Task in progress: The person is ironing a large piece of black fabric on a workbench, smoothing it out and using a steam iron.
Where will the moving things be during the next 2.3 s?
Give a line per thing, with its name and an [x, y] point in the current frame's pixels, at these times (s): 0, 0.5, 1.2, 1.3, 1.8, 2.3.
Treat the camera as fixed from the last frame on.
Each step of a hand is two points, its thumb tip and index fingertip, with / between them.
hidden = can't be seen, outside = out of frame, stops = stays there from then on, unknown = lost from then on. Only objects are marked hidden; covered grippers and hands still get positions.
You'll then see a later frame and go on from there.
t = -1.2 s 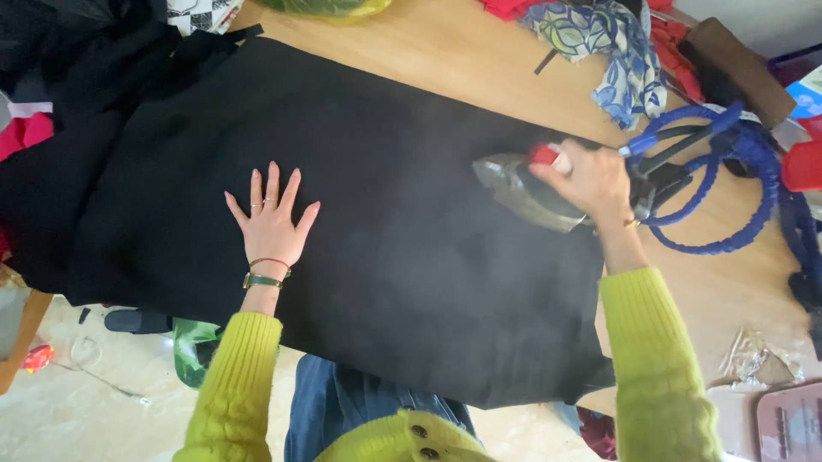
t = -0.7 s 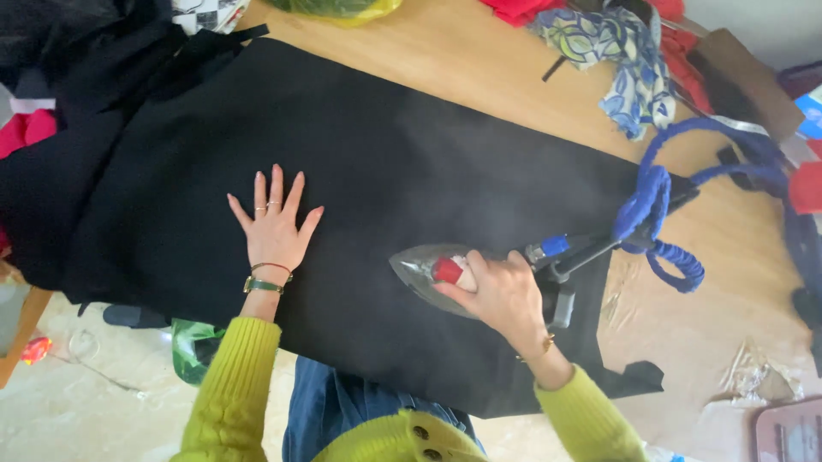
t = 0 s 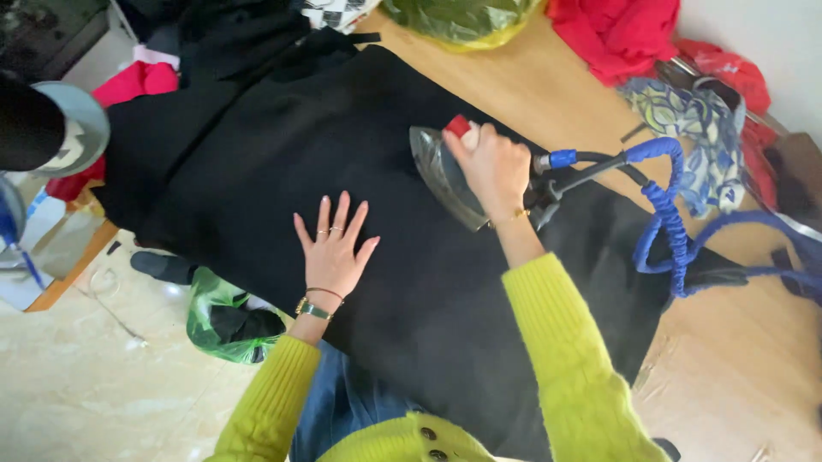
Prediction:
steam iron with red button: [469, 175] [466, 149] [416, 283] [416, 291] [442, 192] [455, 158]
left hand: [377, 239]/[366, 204] [300, 241]/[275, 210] [341, 272]/[316, 238] [344, 272]/[319, 238] [358, 287]/[338, 251] [353, 312]/[331, 278]
right hand: [444, 140]/[482, 148] [438, 104]/[477, 115] [390, 273]/[430, 268] [390, 284]/[428, 277] [418, 164]/[458, 166] [432, 112]/[469, 124]

